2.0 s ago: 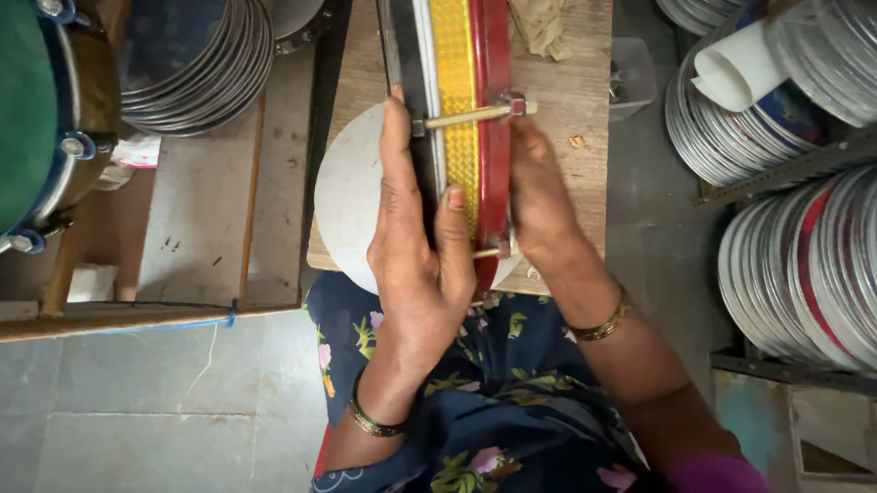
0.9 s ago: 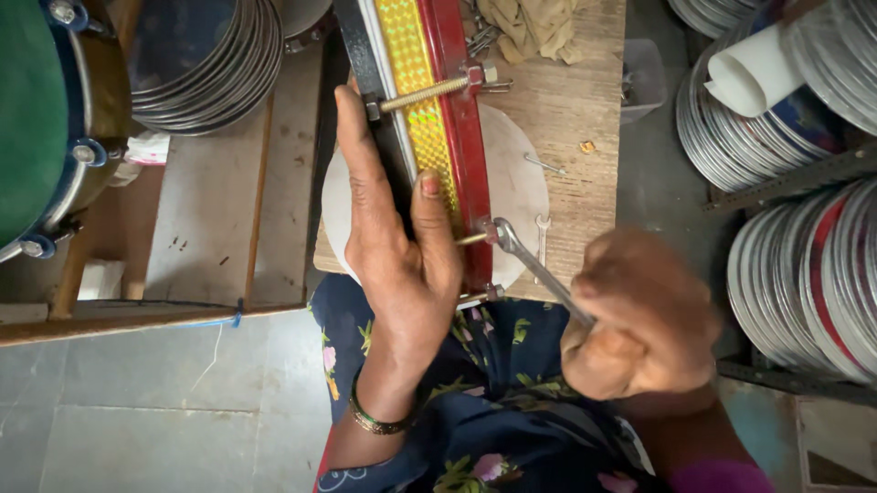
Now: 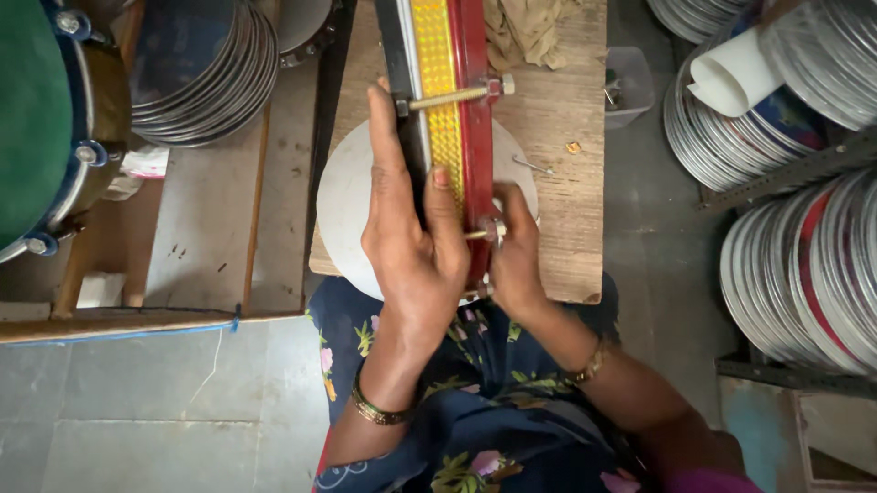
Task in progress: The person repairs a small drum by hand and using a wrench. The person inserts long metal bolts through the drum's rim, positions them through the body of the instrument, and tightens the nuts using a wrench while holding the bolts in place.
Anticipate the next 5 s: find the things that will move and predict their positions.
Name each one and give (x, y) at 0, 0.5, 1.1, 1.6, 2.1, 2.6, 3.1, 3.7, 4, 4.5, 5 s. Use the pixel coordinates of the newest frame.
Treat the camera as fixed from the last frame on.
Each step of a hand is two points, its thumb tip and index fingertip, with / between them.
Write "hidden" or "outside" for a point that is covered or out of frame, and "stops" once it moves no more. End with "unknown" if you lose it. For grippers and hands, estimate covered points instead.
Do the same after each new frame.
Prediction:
small red and gold drum: (441, 123) (426, 116) (428, 85) (430, 93) (435, 100) (424, 98) (438, 100) (450, 116) (451, 113) (452, 118) (438, 118)
larger steel open-ended wrench: (499, 230) (512, 280) (525, 255) (552, 225) (561, 235) (551, 257) (653, 226) (583, 244) (579, 244) (543, 169) (517, 227)
left hand: (428, 171)/(370, 109) (417, 164)/(354, 103) (426, 169)/(361, 102) (425, 165)/(358, 104) (435, 163)/(360, 91) (422, 133)/(343, 51) (429, 209)/(369, 143) (458, 245)/(410, 216) (459, 246)/(412, 215) (444, 260)/(395, 229) (431, 233)/(384, 199)
right hand: (487, 211)/(479, 191) (501, 305)/(536, 309) (583, 342)/(564, 328) (557, 210)/(561, 159) (569, 242)/(590, 215) (586, 282)/(584, 280) (741, 285)/(674, 270) (603, 293)/(639, 301) (598, 303)/(633, 293) (555, 59)/(529, 72) (529, 247)/(521, 218)

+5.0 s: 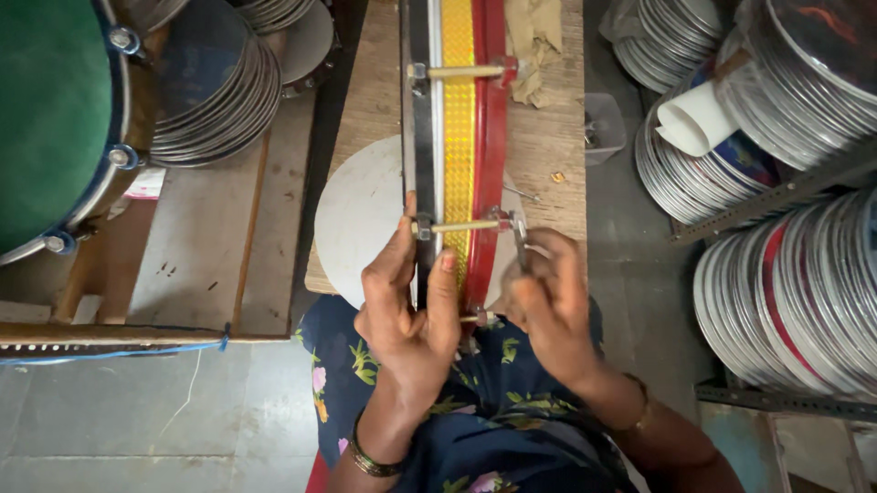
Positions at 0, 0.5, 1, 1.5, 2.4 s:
small red and gold drum: (458, 151) (449, 177) (441, 169) (457, 163) (456, 166)
larger steel open-ended wrench: (521, 253) (626, 226) (503, 211) hidden hidden
left hand: (445, 256)/(404, 222) (444, 238)/(391, 196) (437, 234)/(384, 195) (450, 236)/(398, 196) (463, 236)/(416, 197)
right hand: (531, 272)/(524, 246) (629, 261)/(624, 237) (519, 230)/(505, 215) (508, 258)/(528, 260) (502, 226)/(506, 203)

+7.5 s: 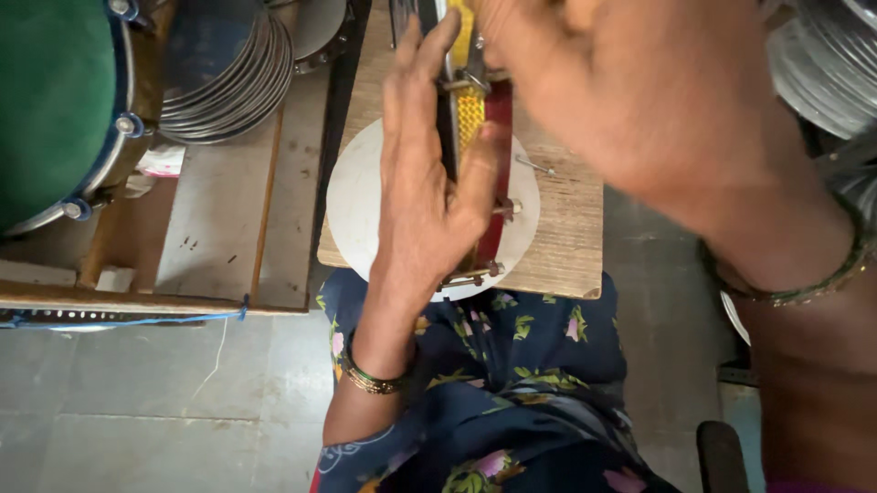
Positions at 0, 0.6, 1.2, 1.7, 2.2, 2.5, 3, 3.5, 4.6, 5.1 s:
small red and gold drum: (466, 130) (469, 123) (458, 121) (454, 117) (456, 117) (453, 118) (455, 125) (462, 114) (472, 103) (477, 98)
larger steel open-ended wrench: hidden (515, 193) (515, 193) (515, 193) (515, 193) (515, 193) (515, 193) (515, 193) (587, 122) (659, 181)
smaller shiny open-ended wrench: hidden (516, 139) (452, 138) (435, 136) (437, 135) (435, 140) (443, 124) (450, 122) (457, 140) (472, 156)
left hand: (475, 132)/(442, 44) (497, 97)/(462, 54) (495, 122)/(391, 37) (462, 128)/(411, 75) (459, 131)/(403, 58) (462, 142)/(411, 106) (457, 136)/(372, 61) (463, 124)/(401, 48) (470, 139)/(400, 52) (484, 153)/(414, 70)

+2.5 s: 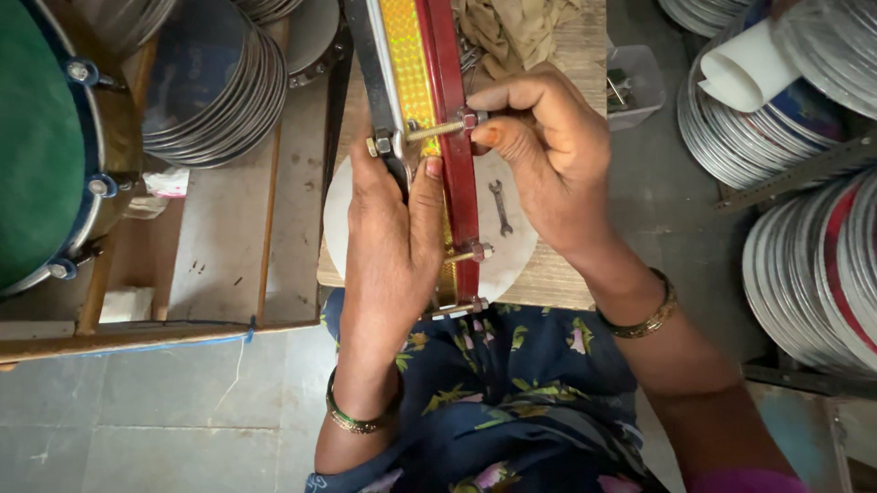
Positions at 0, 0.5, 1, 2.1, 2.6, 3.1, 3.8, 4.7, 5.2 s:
small red and gold drum: (422, 144) (423, 152) (425, 144) (432, 134) (436, 129) (437, 121) (440, 127) (432, 129) (427, 133)
larger steel open-ended wrench: (500, 208) (500, 208) (500, 208) (569, 131) (624, 211) (613, 206) (564, 103) (567, 195) (645, 85)
smaller shiny open-ended wrench: (406, 167) (411, 152) (413, 153) (421, 172) (436, 188) (439, 189) (453, 210) (431, 199) (425, 213)
left hand: (432, 168)/(379, 133) (426, 163)/(333, 95) (428, 153)/(354, 85) (435, 168)/(353, 90) (450, 183)/(368, 107) (457, 185)/(377, 108) (468, 211)/(390, 128) (446, 197)/(368, 122) (441, 204)/(365, 120)
right hand: (481, 126)/(483, 106) (479, 110)/(485, 96) (508, 209)/(512, 212) (581, 145)/(587, 142) (631, 221)/(692, 220) (626, 240)/(691, 245) (608, 55)/(617, 25) (570, 212)/(618, 201) (633, 38)/(630, 71)

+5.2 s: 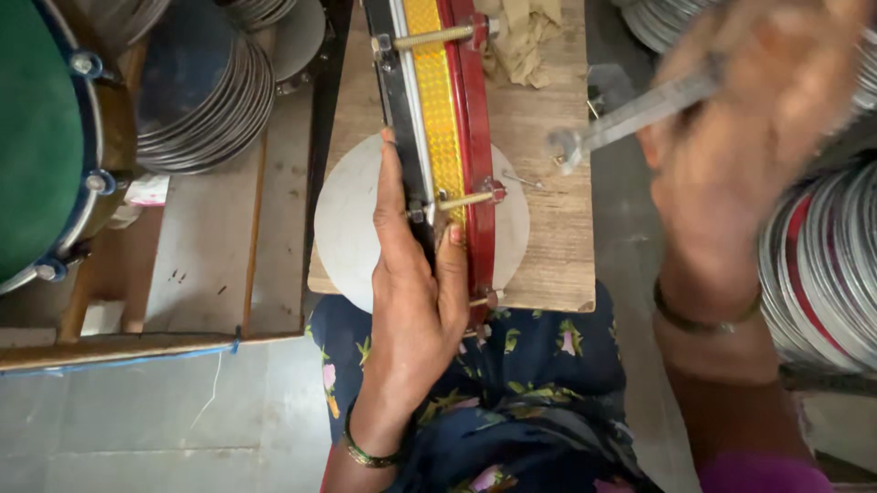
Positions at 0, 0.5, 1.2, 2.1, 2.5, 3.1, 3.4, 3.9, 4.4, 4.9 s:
small red and gold drum: (438, 151) (446, 151) (449, 106) (412, 124) (420, 134) (434, 148) (431, 156) (417, 172) (439, 186) (466, 196)
larger steel open-ended wrench: (655, 107) (800, 166) (555, 284) (525, 257) (538, 211) (604, 175) hidden hidden hidden (511, 235)
smaller shiny open-ended wrench: (436, 230) (421, 227) (371, 230) (377, 230) (403, 241) (427, 269) (441, 254) (423, 209) (466, 223) (518, 204)
left hand: (450, 221)/(376, 136) (447, 216)/(376, 145) (436, 219)/(352, 149) (420, 227)/(350, 152) (430, 237)/(361, 162) (455, 252)/(368, 163) (455, 243)/(425, 180) (446, 197)/(438, 171) (424, 152)/(447, 140) (449, 145)/(475, 132)
right hand: (635, 58)/(629, 89) outside/(820, 178) (590, 247)/(573, 255) (550, 231)/(540, 241) (566, 193)/(561, 198) (639, 162)/(645, 159) (513, 198)/(522, 184) (547, 189)/(549, 167) (458, 286)/(466, 272) (550, 264)/(556, 252)

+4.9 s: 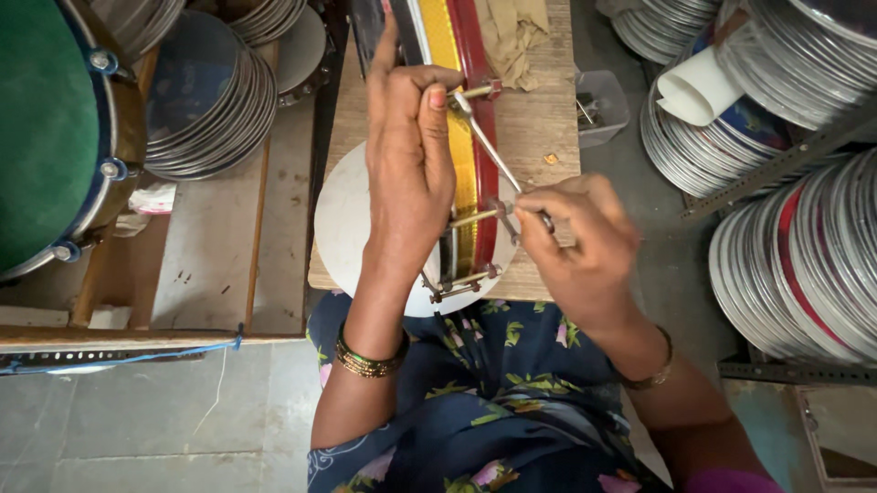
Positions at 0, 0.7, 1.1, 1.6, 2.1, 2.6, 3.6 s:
small red and gold drum: (445, 137) (442, 130) (404, 127) (410, 123) (437, 127) (454, 113) hidden
smaller shiny open-ended wrench: (496, 155) (578, 186) (506, 219) (485, 216) (490, 213) (478, 223) (473, 216)
left hand: (428, 86)/(453, 81) (466, 132)/(388, 61) (394, 148)/(341, 93) (397, 126)/(337, 62) (425, 128)/(369, 64) (421, 81)/(374, 2) unknown
right hand: (524, 206)/(527, 190) (607, 199)/(618, 194) (520, 219)/(526, 215) (531, 209)/(531, 199) (513, 236)/(510, 221) (509, 249)/(497, 234) (595, 239)/(601, 223)

